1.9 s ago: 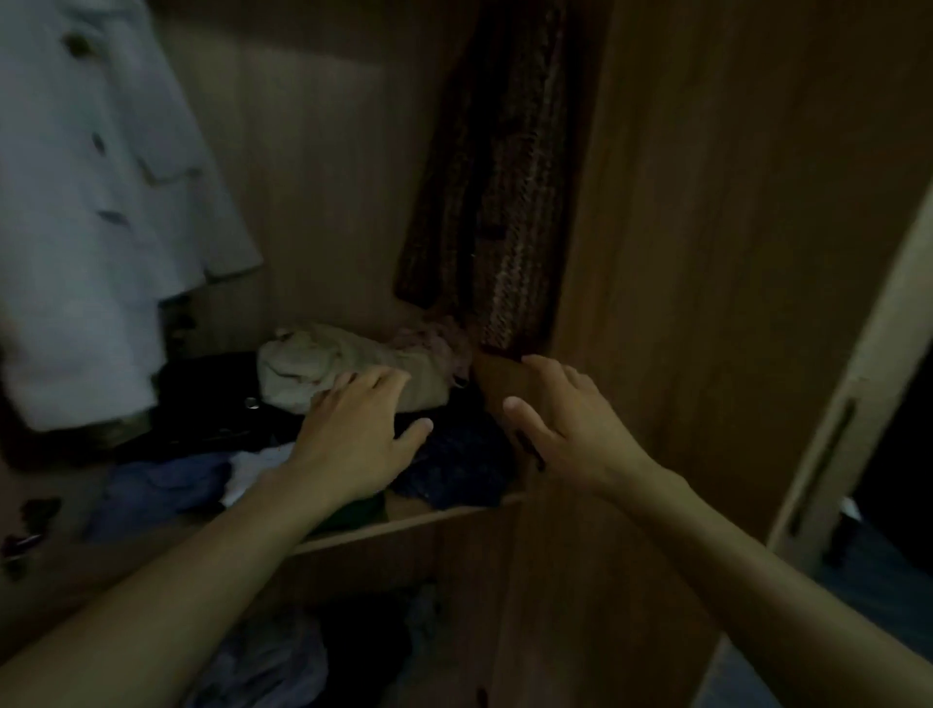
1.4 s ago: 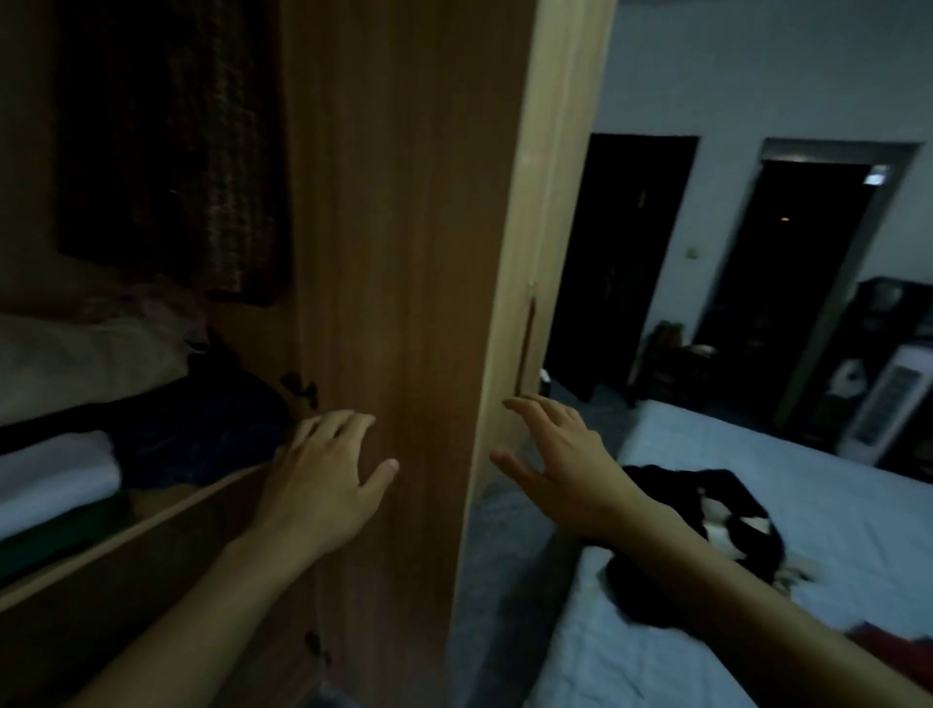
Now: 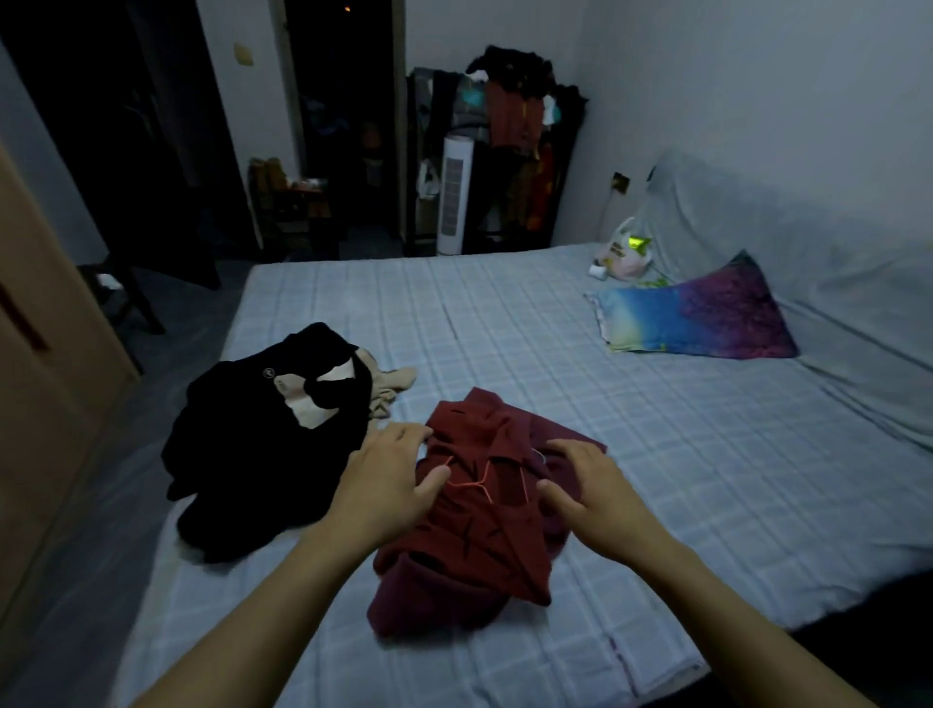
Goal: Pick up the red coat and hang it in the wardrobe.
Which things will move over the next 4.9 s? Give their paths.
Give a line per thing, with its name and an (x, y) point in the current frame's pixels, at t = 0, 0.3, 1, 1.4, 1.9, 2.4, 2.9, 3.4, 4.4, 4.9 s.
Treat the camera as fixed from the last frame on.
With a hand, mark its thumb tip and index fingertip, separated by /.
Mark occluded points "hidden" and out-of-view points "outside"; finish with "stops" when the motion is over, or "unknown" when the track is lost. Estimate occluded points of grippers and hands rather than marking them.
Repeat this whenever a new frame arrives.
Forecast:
red coat on orange hanger: (478, 504) (478, 504) (478, 504) (478, 504) (481, 497) (478, 497) (497, 483) (487, 456) (363, 351) (47, 479)
left hand: (451, 465)/(429, 429) (444, 440)/(431, 414) (482, 436)/(454, 426) (505, 473)/(481, 477) (512, 500)/(491, 499) (519, 510)/(508, 503) (487, 484)/(478, 467) (439, 442)/(441, 419) (81, 178)/(81, 116) unknown
right hand: (538, 481)/(546, 445) (505, 445)/(513, 417) (534, 409)/(521, 396) (526, 419)/(508, 413) (503, 446)/(485, 444) (510, 440)/(503, 442) (511, 414)/(505, 410) (506, 365)/(507, 360) (374, 136)/(378, 122) (24, 39)/(24, 2)

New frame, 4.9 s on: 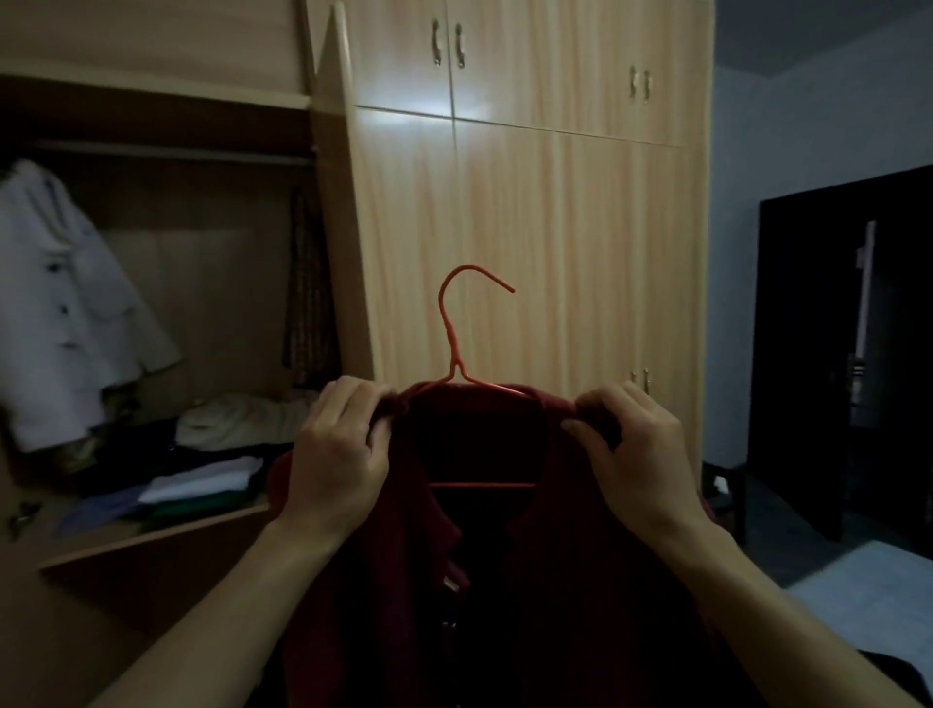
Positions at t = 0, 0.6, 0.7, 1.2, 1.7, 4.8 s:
red coat on orange hanger: (488, 569) (165, 561) (134, 564) (142, 529) (191, 480) (53, 269)
left hand: (381, 417)/(391, 397) (84, 439)/(91, 419) (61, 442)/(67, 422) (47, 434)/(59, 416) (78, 402)/(84, 395) unknown
right hand: (570, 423)/(576, 412) (253, 415)/(251, 408) (216, 424)/(205, 421) (215, 398)/(209, 390) (231, 381)/(233, 372) (116, 215)/(113, 210)

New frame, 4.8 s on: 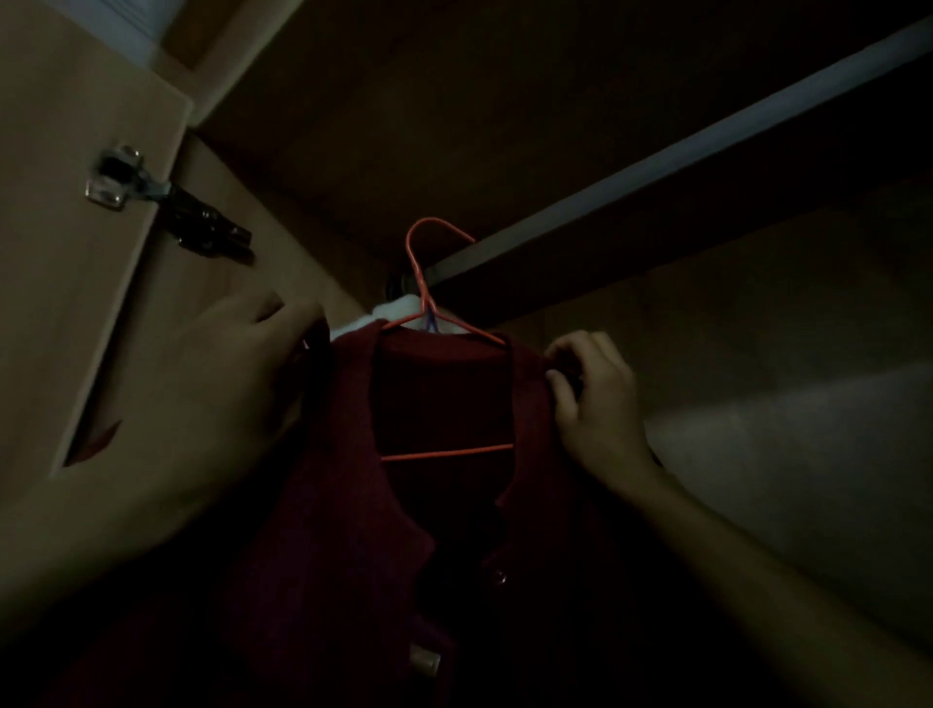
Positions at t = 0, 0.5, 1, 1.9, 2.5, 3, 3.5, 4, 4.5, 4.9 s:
red coat on orange hanger: (423, 555) (409, 470) (392, 529) (389, 633) (374, 645) (374, 645) (374, 645) (374, 645) (374, 645) hidden
right hand: (555, 374)/(548, 359) (521, 335)/(512, 316) (509, 419)/(509, 390) outside/(533, 605) outside/(596, 677) unknown

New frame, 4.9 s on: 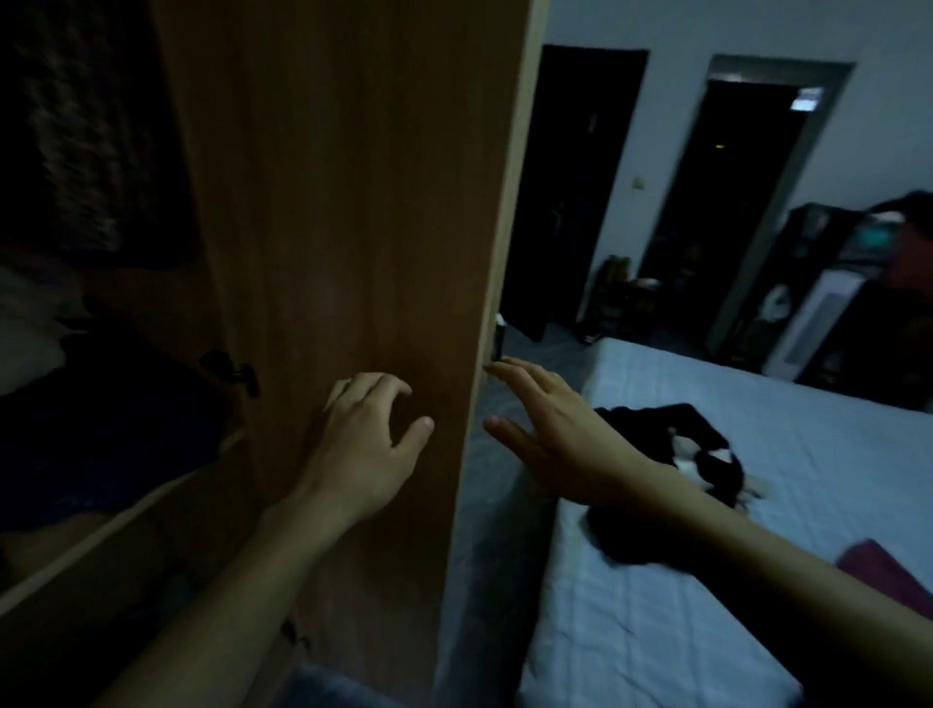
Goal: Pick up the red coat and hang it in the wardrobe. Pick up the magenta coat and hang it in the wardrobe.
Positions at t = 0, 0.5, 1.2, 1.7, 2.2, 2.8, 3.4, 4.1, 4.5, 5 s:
magenta coat on teal hanger: (882, 572) (882, 572) (882, 572) (882, 572) (882, 572) (882, 572) (882, 572) outside (925, 669) outside
left hand: (428, 408)/(411, 378) (715, 474)/(686, 445) outside outside outside outside outside (919, 643)/outside (899, 632)/(928, 627) outside
right hand: (483, 415)/(487, 355) (834, 482)/(823, 426) outside outside outside outside outside outside outside outside

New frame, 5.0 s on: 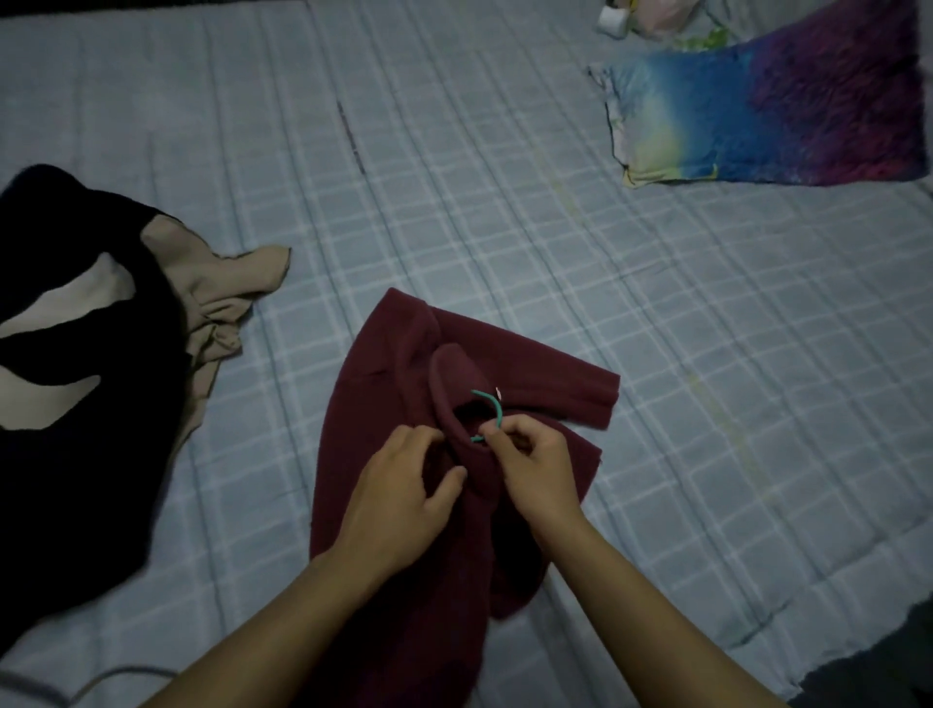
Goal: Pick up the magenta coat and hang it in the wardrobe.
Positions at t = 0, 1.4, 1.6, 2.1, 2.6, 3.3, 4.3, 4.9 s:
magenta coat on teal hanger: (445, 518) (409, 542) (425, 518) (431, 507) (422, 517) (337, 473) hidden hidden
left hand: (462, 467)/(451, 442) (266, 540)/(252, 543) (318, 545)/(270, 539) (298, 564)/(262, 557) (242, 589)/(223, 563) outside unknown
right hand: (486, 425)/(480, 438) (322, 411)/(279, 409) (377, 395)/(342, 376) (378, 410)/(328, 383) (380, 396)/(344, 383) (306, 255)/(322, 233) unknown

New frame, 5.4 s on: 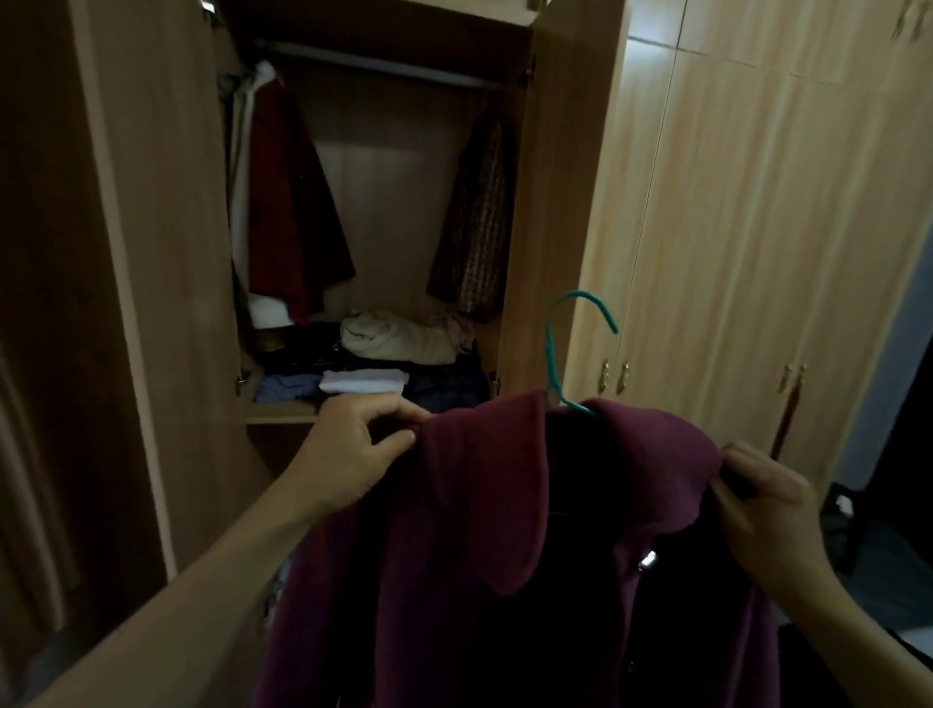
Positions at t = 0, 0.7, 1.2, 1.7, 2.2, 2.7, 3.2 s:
magenta coat on teal hanger: (532, 577) (532, 502) (453, 461) (340, 436) (316, 435) (387, 412) (398, 394)
left hand: (411, 432)/(435, 418) (430, 397)/(436, 384) (347, 369)/(351, 353) (240, 349)/(245, 329) (261, 347)/(252, 338) (339, 323)/(339, 321) (330, 326)/(330, 317)
right hand: (693, 470)/(696, 486) (613, 404)/(613, 409) (510, 358)/(510, 349) (412, 355)/(397, 323) (393, 350)/(389, 332) (441, 346)/(440, 329) (460, 335)/(458, 317)

